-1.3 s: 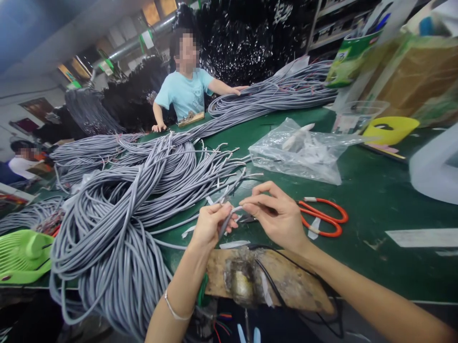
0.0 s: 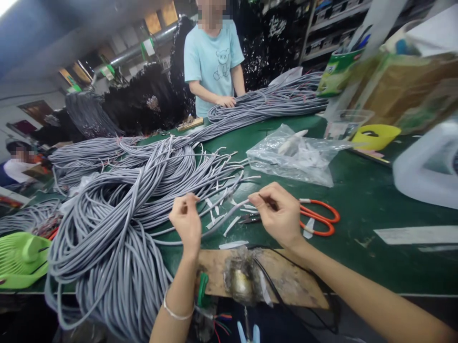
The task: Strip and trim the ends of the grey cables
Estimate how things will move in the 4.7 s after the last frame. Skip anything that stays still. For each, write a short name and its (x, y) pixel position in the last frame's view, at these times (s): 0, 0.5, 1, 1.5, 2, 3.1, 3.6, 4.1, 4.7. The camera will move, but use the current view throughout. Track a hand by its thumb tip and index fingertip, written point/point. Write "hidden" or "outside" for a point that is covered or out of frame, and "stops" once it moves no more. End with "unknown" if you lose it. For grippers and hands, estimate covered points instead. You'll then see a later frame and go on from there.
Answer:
grey cable: (229, 212) (236, 204) (243, 208) (243, 212) (244, 209) (241, 209) (240, 213) (241, 215) (237, 206)
thin metal blade: hidden hidden hidden hidden hidden (259, 224) (254, 232) (258, 238) (269, 220)
left hand: (198, 193)/(202, 200) (232, 209)/(244, 199) (235, 215)/(250, 213) (241, 213)/(248, 223) (239, 214)/(247, 214) (234, 213)/(244, 211) (235, 214)/(239, 229) (235, 215)/(236, 233) (234, 214)/(244, 206)
right hand: (250, 194)/(255, 207) (248, 201)/(248, 212) (244, 204)/(260, 223) (245, 206)/(248, 211) (244, 202)/(260, 220) (265, 202)/(245, 203) (262, 212)/(242, 209) (255, 209)/(244, 212) (256, 199)/(251, 205)

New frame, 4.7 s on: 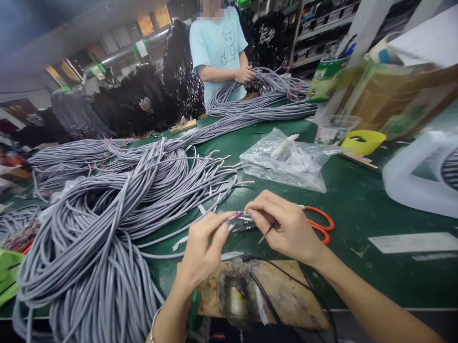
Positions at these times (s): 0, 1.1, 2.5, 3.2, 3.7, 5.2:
grey cable: (231, 218) (231, 223) (217, 211) (217, 208) (209, 223) (216, 215)
small dark thread snips: (245, 226) (245, 226) (245, 226) (238, 204) (239, 206) (247, 207)
thin metal blade: (266, 233) (252, 256) (243, 243) stops
left hand: (228, 227)/(239, 217) (222, 222)/(232, 217) (218, 218)/(220, 215) (222, 213)/(223, 204) (213, 210)/(214, 211) (216, 218)/(223, 216)
right hand: (251, 211)/(246, 217) (230, 232)/(242, 249) (231, 211)/(232, 217) (220, 206)/(230, 219) (216, 213)/(215, 217) unknown

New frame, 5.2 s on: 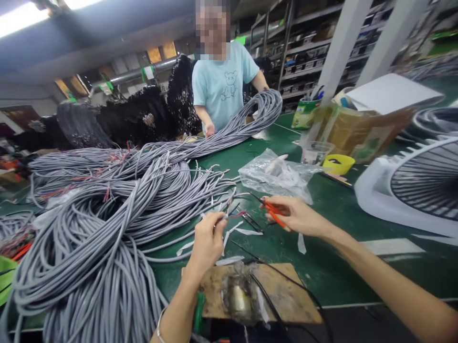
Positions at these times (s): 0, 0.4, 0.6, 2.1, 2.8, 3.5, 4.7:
grey cable: (223, 218) (225, 218) (232, 222) (232, 234) outside outside hidden
grey cable: hidden hidden hidden hidden hidden (219, 214) (259, 219)
orange-handled scissors: hidden (255, 220) (254, 226) (268, 221) (276, 209) (294, 211) (294, 211)
thin metal blade: (243, 249) (243, 249) (243, 249) (243, 249) (243, 249) (250, 253) (271, 212)
left hand: (222, 220)/(229, 220) (221, 219)/(229, 219) (227, 222)/(235, 223) (234, 223)/(232, 233) outside (218, 214)/(218, 216) (256, 222)/(260, 223)

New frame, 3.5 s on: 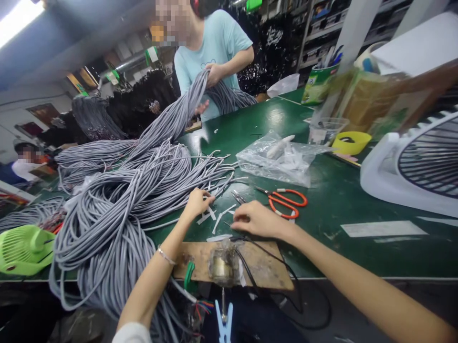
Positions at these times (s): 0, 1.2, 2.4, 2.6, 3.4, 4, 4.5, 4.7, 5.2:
grey cable: (213, 197) (241, 200) (240, 198) (240, 199) (231, 191) (236, 193) (237, 193) (240, 199) (235, 193)
thin metal blade: (240, 232) (257, 194) hidden hidden (265, 200) hidden hidden hidden (245, 198)
left hand: (211, 197)/(211, 199) (238, 203)/(243, 204) (237, 201)/(243, 197) (237, 202)/(244, 201) (230, 191)/(234, 194) (235, 196)/(237, 196) (234, 197)/(237, 193) (237, 200)/(243, 197) (228, 195)/(235, 198)
right hand: (232, 223)/(237, 224) (241, 190)/(245, 198) (244, 197)/(245, 210) (245, 198)/(243, 207) (252, 192)/(249, 200) (248, 193)/(247, 200) (249, 191)/(249, 203) (245, 201)/(245, 212) (250, 192)/(249, 201)

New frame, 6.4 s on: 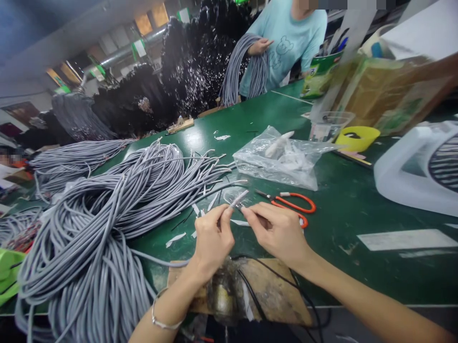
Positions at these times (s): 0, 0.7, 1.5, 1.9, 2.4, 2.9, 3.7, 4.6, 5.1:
grey cable: (233, 205) (233, 201) (234, 203) (240, 207) (242, 214) (247, 215) (233, 218) (239, 212) (240, 214)
thin metal blade: (245, 208) hidden hidden (254, 211) (259, 208) hidden hidden hidden hidden
left hand: (228, 209)/(235, 209) (229, 204)/(235, 205) (228, 206)/(236, 213) (234, 213)/(241, 213) (240, 214)/(238, 228) (250, 219)/(249, 223) (235, 201)/(233, 216) (237, 218)/(239, 201) (238, 219)/(239, 214)
right hand: (245, 208)/(249, 225) (247, 222)/(244, 230) (252, 219)/(254, 235) (243, 211)/(241, 214) (246, 206)/(246, 214) (252, 205)/(248, 207) (248, 210)/(244, 207) (255, 207)/(258, 213) (254, 207)/(256, 214)

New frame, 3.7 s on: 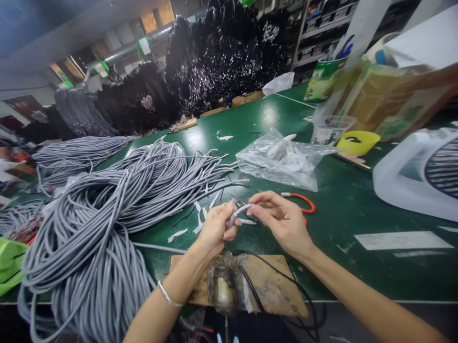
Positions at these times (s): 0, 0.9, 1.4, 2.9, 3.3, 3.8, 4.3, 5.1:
thin metal blade: hidden hidden hidden (259, 219) (257, 218) (257, 227) (257, 238) (285, 214)
left hand: (239, 198)/(236, 212) (240, 214)/(242, 198) (241, 215)/(241, 210) (234, 214)/(238, 210) (236, 209)/(241, 203) (252, 225)/(246, 238) (235, 211)/(242, 210) (234, 204)/(228, 225)
right hand: (251, 205)/(247, 203) (257, 204)/(260, 210) (256, 204)/(258, 211) (252, 214)/(243, 218) (251, 215)/(245, 222) (244, 219)/(232, 219) (249, 214)/(236, 218) (247, 206)/(239, 215)

